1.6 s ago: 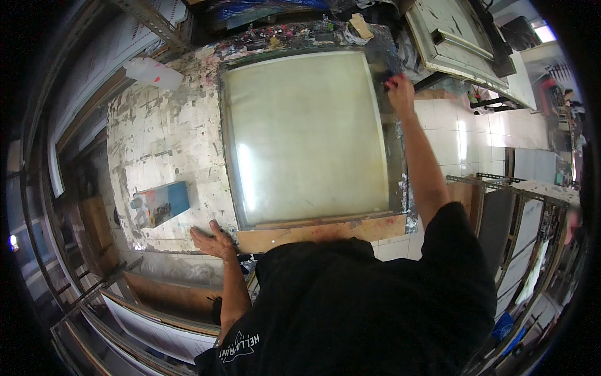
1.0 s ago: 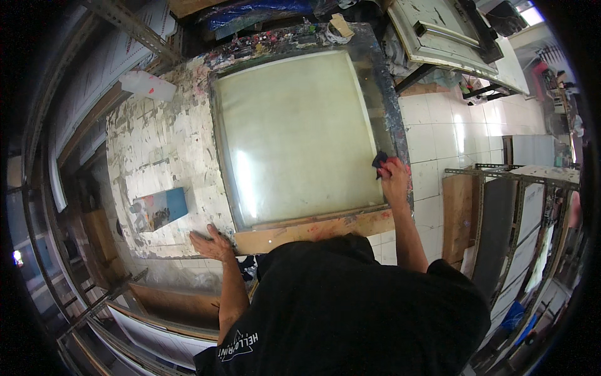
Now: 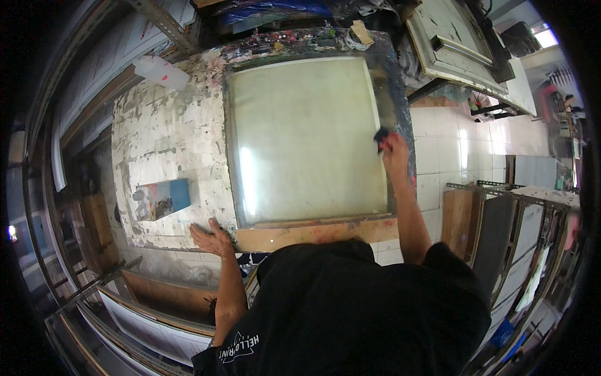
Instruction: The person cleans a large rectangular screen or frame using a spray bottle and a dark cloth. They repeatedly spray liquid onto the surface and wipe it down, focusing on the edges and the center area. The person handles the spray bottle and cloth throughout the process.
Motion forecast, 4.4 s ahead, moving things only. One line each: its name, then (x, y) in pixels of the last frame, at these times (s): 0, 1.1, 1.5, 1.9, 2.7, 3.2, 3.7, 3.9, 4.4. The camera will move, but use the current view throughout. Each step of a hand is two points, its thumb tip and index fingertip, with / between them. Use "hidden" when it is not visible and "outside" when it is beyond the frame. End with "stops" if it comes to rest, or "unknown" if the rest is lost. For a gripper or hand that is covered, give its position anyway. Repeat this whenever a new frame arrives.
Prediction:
dark cloth: (381, 137) (379, 187) (379, 158) (387, 135) (384, 72) (395, 201) (382, 70) (378, 57) (378, 80)
right hand: (384, 145)/(386, 142) (394, 197)/(402, 182) (364, 176)/(379, 158) (370, 149)/(387, 135) (366, 83)/(381, 70) (374, 213)/(393, 197) (362, 81)/(379, 67) (364, 69)/(379, 56) (362, 93)/(376, 78)

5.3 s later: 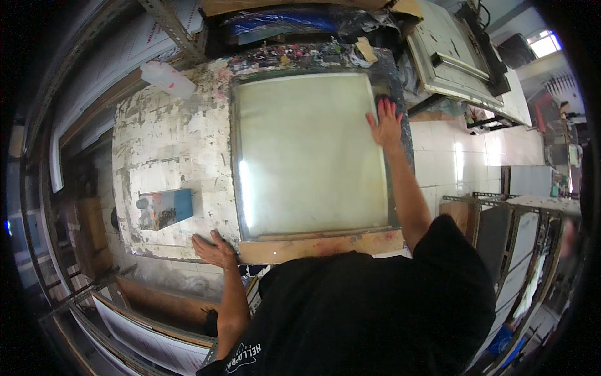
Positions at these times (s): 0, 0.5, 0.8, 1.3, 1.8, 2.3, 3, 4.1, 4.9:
dark cloth: (384, 102) (397, 176) (387, 119) (382, 112) (383, 121) (381, 130) (360, 116) (371, 119) (359, 157)
right hand: (368, 115)/(383, 102) (377, 188)/(394, 173) (370, 133)/(385, 118) (365, 125)/(379, 111) (363, 137)/(379, 124) (360, 145)/(378, 134) (339, 132)/(359, 114) (343, 132)/(365, 118) (333, 168)/(356, 155)

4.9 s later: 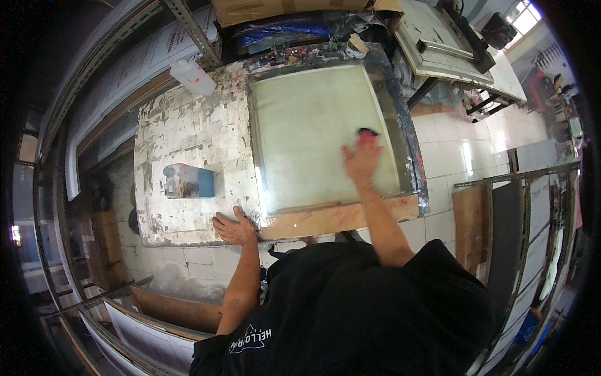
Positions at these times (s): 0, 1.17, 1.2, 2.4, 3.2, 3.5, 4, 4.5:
dark cloth: (366, 134) (406, 154) (408, 158) (392, 110) (302, 87) (291, 77) (291, 82) (284, 98)
right hand: (344, 147)/(363, 134) (390, 167)/(402, 155) (389, 173)/(403, 160) (374, 120)/(390, 107) (289, 102)/(297, 86) (280, 94)/(288, 79) (277, 101)/(287, 84) (272, 113)/(282, 95)

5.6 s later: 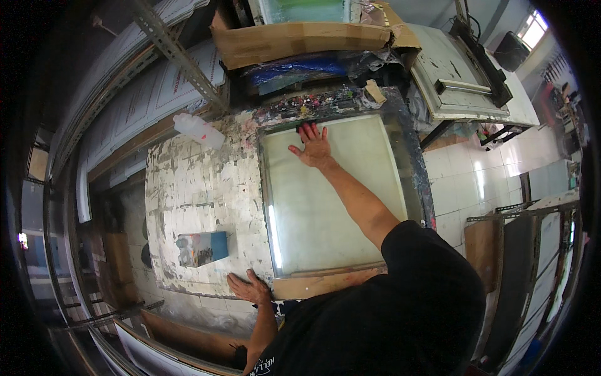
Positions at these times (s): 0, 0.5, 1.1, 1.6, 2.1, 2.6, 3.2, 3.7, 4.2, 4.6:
dark cloth: (306, 128) (410, 185) (412, 189) (416, 258) (410, 239) (412, 247) (412, 243) (417, 243) (411, 228) (375, 216)
translucent white plastic bottle with pink stains: (199, 131) (199, 131) (199, 131) (199, 131) (199, 131) (199, 131) (199, 131) (194, 128) (214, 133) (326, 227)
left hand: (249, 269)/(230, 275) (247, 267)/(228, 271) (243, 263)/(224, 267) (244, 266)/(224, 265) (250, 269)/(229, 270) (253, 274)/(233, 274) (235, 177)/(209, 175) (205, 111)/(173, 132) (218, 130)/(201, 134) (335, 236)/(322, 218)
right hand: (295, 147)/(307, 127) (393, 198)/(409, 183) (392, 202)/(408, 189) (417, 271)/(418, 258) (411, 243)/(413, 239) (413, 252)/(415, 248) (412, 247)/(416, 241) (418, 247)/(419, 243) (414, 232)/(416, 226) (380, 217)/(379, 209)

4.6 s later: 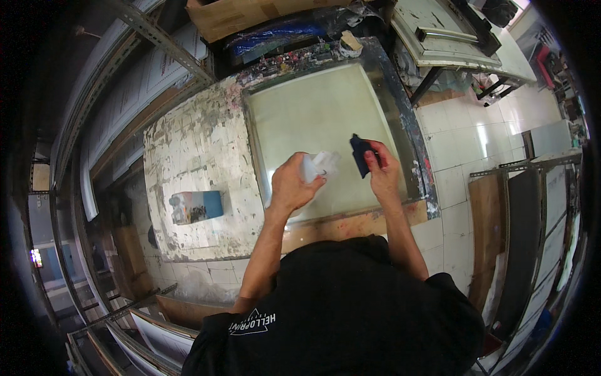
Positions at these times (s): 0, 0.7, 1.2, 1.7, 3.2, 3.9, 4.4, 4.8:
dark cloth: (361, 154) (361, 190) (355, 189) (372, 170) (416, 189) (416, 156) (411, 157) (410, 148)
translucent white plastic bottle with pink stains: (312, 169) (310, 196) (305, 200) (282, 192) (235, 232) stops
left hand: (320, 176)/(306, 160) (344, 191)/(344, 181) (336, 191)/(333, 179) (292, 201)/(271, 187) (258, 227)/(236, 232) (259, 224)/(240, 230) stops
right hand: (366, 155)/(364, 147) (356, 181)/(353, 180) (355, 185)/(355, 183) (382, 168)/(378, 162) (417, 195)/(418, 188) (415, 163)/(418, 162) (415, 166)/(418, 165) (414, 157)/(418, 156)

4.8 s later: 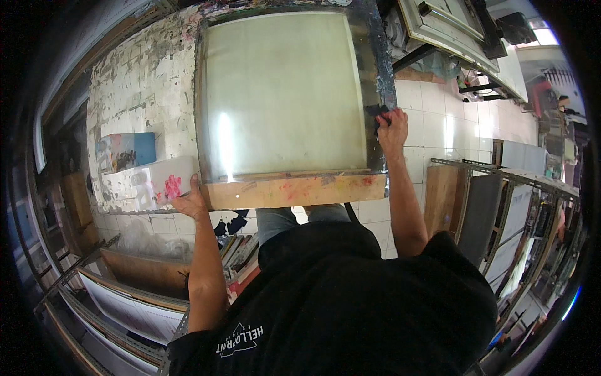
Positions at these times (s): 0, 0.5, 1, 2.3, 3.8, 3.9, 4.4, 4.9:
dark cloth: (378, 115) (377, 111) (364, 151) (378, 145) (372, 167) (373, 156) (375, 105) (374, 114)
right hand: (380, 126)/(385, 125) (381, 118)/(385, 116) (369, 155)/(372, 145) (382, 150)/(385, 151) (375, 170)/(377, 171) (376, 159)/(378, 160) (377, 106)/(380, 106) (376, 113)/(379, 114)

